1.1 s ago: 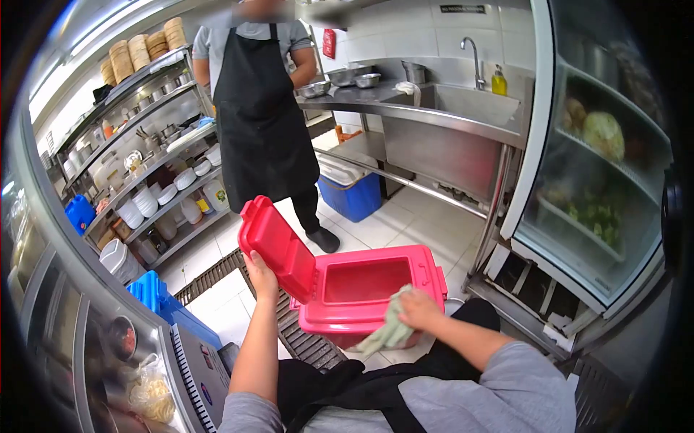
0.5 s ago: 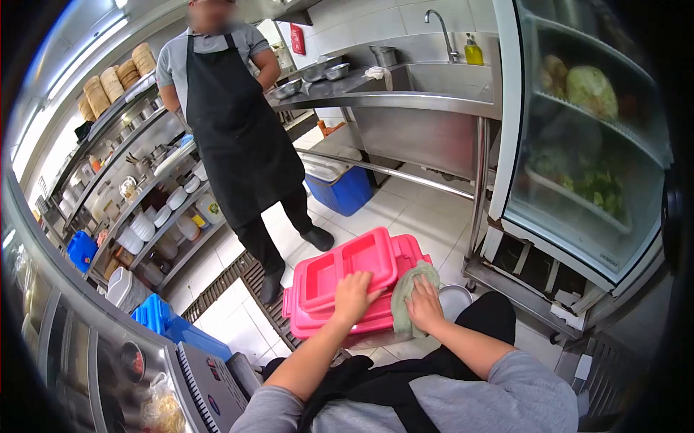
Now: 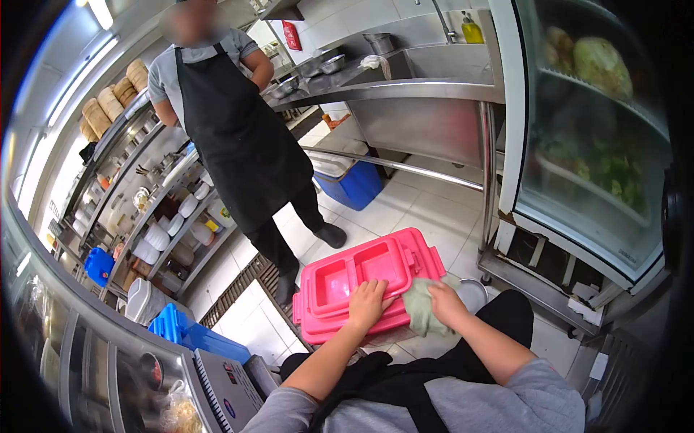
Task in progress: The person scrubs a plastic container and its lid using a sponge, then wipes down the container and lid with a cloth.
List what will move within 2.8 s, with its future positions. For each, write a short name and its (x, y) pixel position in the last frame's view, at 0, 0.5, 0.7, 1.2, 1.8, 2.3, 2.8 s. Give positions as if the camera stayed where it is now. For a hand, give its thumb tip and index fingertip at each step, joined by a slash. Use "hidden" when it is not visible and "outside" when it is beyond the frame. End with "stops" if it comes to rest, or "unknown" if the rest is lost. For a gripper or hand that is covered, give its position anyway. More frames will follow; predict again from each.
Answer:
light green cloth: (425, 305) (379, 315) (323, 332) (361, 282) (354, 285) (348, 279) (376, 262)
left hand: (392, 296)/(385, 280) (355, 309)/(375, 306) (300, 307)/(320, 302) (403, 290)/(381, 284) (336, 286)/(331, 278) (354, 287)/(343, 284) (404, 275)/(386, 268)
right hand: (435, 298)/(427, 291) (383, 339)/(374, 316) (401, 291)/(397, 292) (391, 249)/(386, 241) (400, 248)/(397, 240) unknown

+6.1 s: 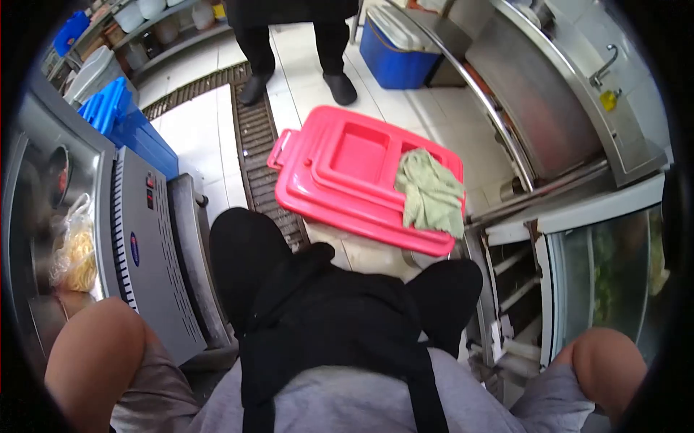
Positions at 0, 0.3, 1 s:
light green cloth: (429, 193) (429, 193) (405, 186)

